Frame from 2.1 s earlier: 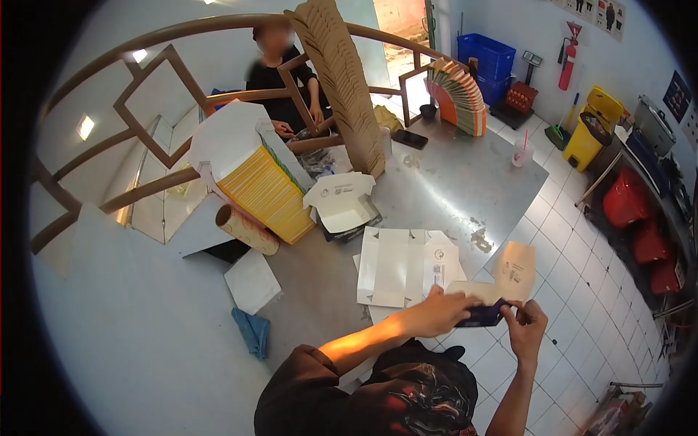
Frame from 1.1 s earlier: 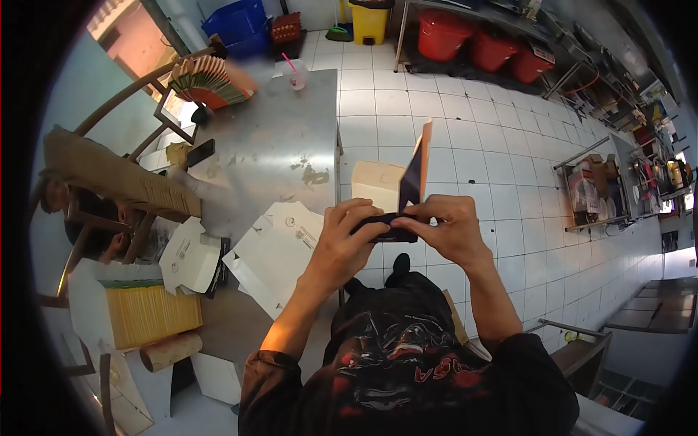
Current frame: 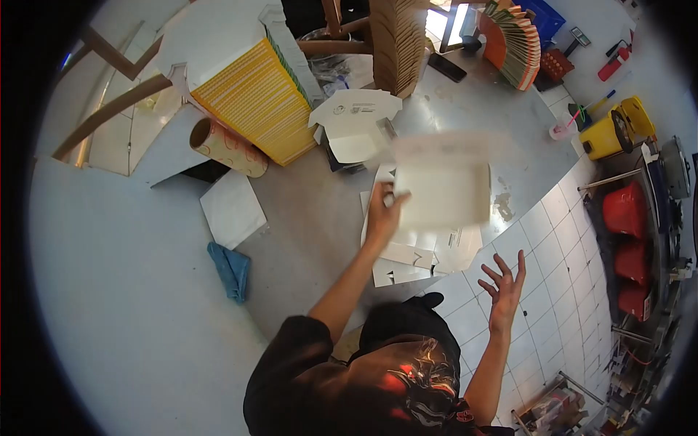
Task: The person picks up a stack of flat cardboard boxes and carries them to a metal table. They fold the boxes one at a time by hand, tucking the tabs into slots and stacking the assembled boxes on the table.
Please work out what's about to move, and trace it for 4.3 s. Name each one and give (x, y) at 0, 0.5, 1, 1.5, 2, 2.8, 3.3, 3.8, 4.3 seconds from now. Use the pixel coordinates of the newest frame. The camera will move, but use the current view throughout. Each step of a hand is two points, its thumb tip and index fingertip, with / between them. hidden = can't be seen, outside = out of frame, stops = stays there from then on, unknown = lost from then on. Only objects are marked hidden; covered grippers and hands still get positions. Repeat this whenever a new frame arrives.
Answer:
navy and orange cardboard food box: (442, 187) (367, 97) (372, 121) (365, 118) stops
navy and orange cardboard food box: (425, 246) (425, 246) (425, 246) (429, 217) (431, 225) (435, 236) (472, 318) (540, 399) (574, 435)
left hand: (407, 193)/(395, 184) (354, 126)/(351, 131) (360, 148)/(346, 136) (390, 200)/(378, 188) (385, 223)/(377, 207) (379, 232)/(366, 221) (402, 252)/(414, 247) (511, 378)/(512, 357) (518, 421)/(527, 413)
right hand: (507, 274)/(519, 250) (477, 286)/(484, 272) (464, 277)/(468, 266) (458, 247)/(483, 240) (452, 258)/(479, 251) (482, 260)/(488, 240) (537, 303)/(533, 307) (537, 363)/(547, 345) (540, 401)/(555, 393)

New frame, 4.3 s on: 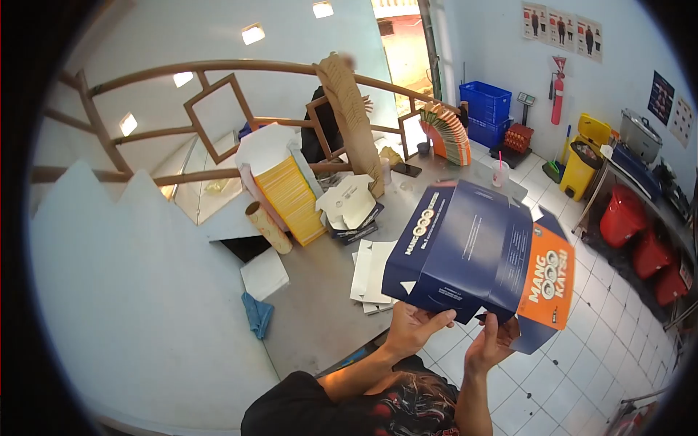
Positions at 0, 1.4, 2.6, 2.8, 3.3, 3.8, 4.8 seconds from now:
navy and orange cardboard food box: (478, 259) (450, 209) (478, 212) (476, 222) (475, 239) (395, 247) (335, 200)
left hand: (450, 313)/(449, 297) (462, 224)/(454, 219) (484, 236)/(478, 225) (488, 243)/(476, 226) (471, 257)/(474, 239) (418, 274)/(393, 243) (334, 224)/(311, 208)
right hand: (491, 316)/(504, 304) (468, 221)/(476, 223) (501, 212)/(502, 210) (502, 212)/(502, 208) (482, 232)/(480, 230) (407, 254)/(408, 250) (410, 264)/(415, 264)

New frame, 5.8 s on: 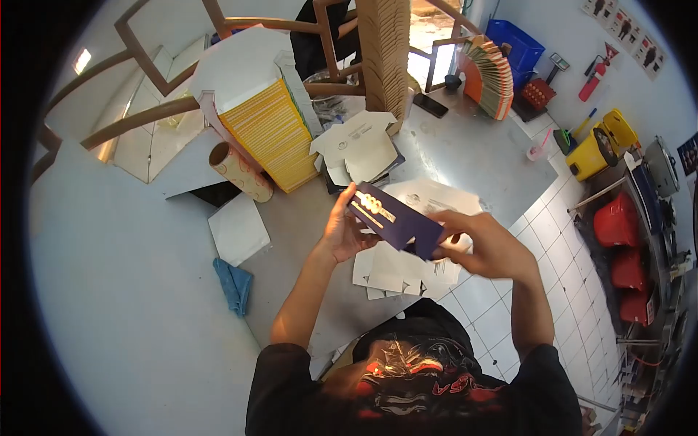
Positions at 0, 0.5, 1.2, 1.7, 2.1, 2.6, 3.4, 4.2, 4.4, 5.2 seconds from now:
navy and orange cardboard food box: (404, 218) (456, 219) (472, 266) (550, 238) (562, 237) (557, 249) (547, 245) (431, 234) (411, 216) (345, 155)
left hand: (344, 180)/(377, 199) (423, 326)/(438, 324) (450, 282)/(457, 266) (533, 268)/(531, 252) (557, 260)/(553, 248) (563, 276)/(558, 262) (540, 270)/(544, 250) (428, 275)/(444, 242) (425, 283)/(423, 253) (326, 169)/(311, 171)
right hand: (446, 250)/(429, 209) (480, 238)/(486, 223) (472, 291)/(479, 269) (580, 274)/(553, 258) (567, 263)/(568, 262) (564, 263)/(566, 267) (567, 244)/(567, 236) (460, 258)/(458, 247) (430, 247)/(445, 227) (409, 257)/(426, 234)

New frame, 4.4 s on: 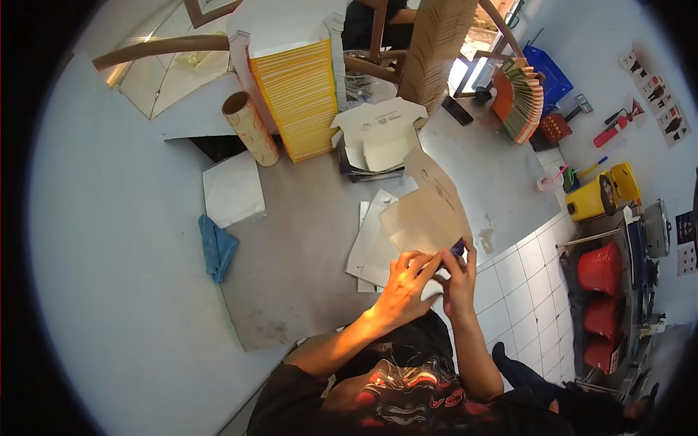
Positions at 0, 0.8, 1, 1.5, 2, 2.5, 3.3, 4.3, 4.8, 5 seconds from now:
navy and orange cardboard food box: (428, 216) (370, 137) (377, 135) (385, 130) stops
blue and orange cardboard food box: (373, 249) (373, 249) (373, 249) (409, 248) (411, 250) (414, 251) (431, 247) (587, 285) (598, 267) (605, 269)
left hand: (429, 286)/(438, 256) (348, 146)/(329, 144) (349, 138)/(329, 140) (371, 240)/(358, 225) (370, 245)/(362, 228) (369, 244)/(363, 236) (393, 267)/(384, 255) (563, 265)/(554, 267) (584, 295)/(581, 271) (588, 294)/(589, 270)
right hand: (445, 251)/(461, 235) (415, 257)/(435, 237) (420, 282)/(439, 269) (427, 272)/(458, 268) (431, 275)/(461, 272) (423, 283)/(449, 281) (599, 142)/(615, 132) (597, 291)/(607, 285) (594, 286)/(594, 272) (607, 292)/(602, 277)

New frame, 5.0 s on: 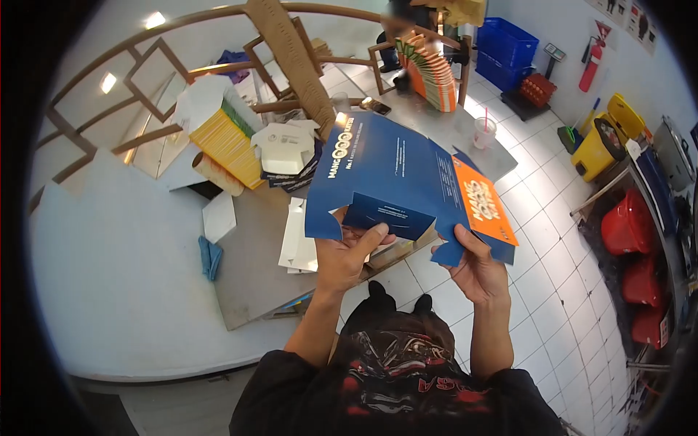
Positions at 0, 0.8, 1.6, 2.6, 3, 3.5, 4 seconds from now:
blue and orange cardboard food box: (406, 187) (336, 182) (310, 209) (370, 213) (418, 211) (417, 184) (426, 172)
left hand: (382, 227)/(369, 195) (335, 201)/(328, 177) (320, 239)/(326, 228) (347, 235)/(361, 229) (398, 256)/(408, 212) (380, 167)/(382, 156) (362, 162)/(366, 153)
right hand: (459, 224)/(457, 206) (363, 205)/(376, 207) (298, 230)/(293, 200) (389, 241)/(394, 237) (415, 227)/(419, 221) (406, 274)/(424, 228) (424, 221)/(431, 229)

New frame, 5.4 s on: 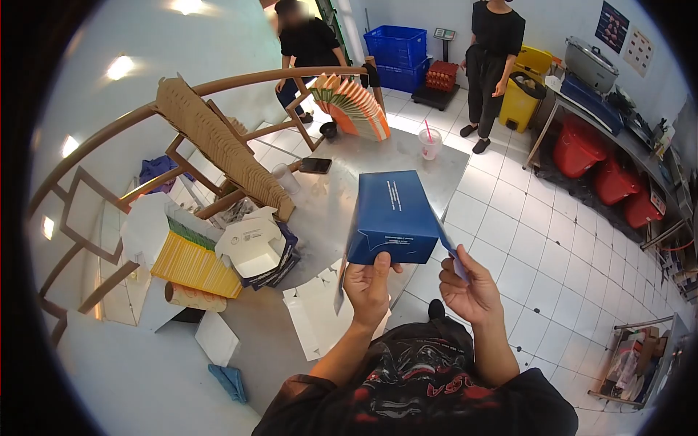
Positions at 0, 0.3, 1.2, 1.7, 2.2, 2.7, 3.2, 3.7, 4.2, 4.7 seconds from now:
blue and orange cardboard food box: (395, 218) (405, 222) (424, 255) (433, 264) (430, 257) (368, 273) (301, 265) (257, 241) stops
flat white cardboard box blank: (318, 312) (318, 312) (318, 312) (318, 312) (318, 312) (318, 312) (318, 312) (318, 312) (323, 309) (334, 307)
left hand: (385, 255)/(384, 244) (402, 263)/(392, 248) (413, 274)/(418, 260) (418, 284)/(428, 270) (413, 295)/(426, 281) (392, 326)/(379, 302) (293, 277)/(291, 276) (246, 270)/(236, 277) (299, 316)/(283, 314) (309, 321)/(298, 315)
right hand: (470, 246)/(456, 255) (432, 264)/(436, 266) (448, 273)/(447, 255) (456, 267)/(452, 250) (438, 269)/(444, 259) (382, 292)/(398, 268) (311, 267)/(319, 243) (271, 221)/(283, 212) (354, 283)/(367, 260) (373, 311)/(392, 286)

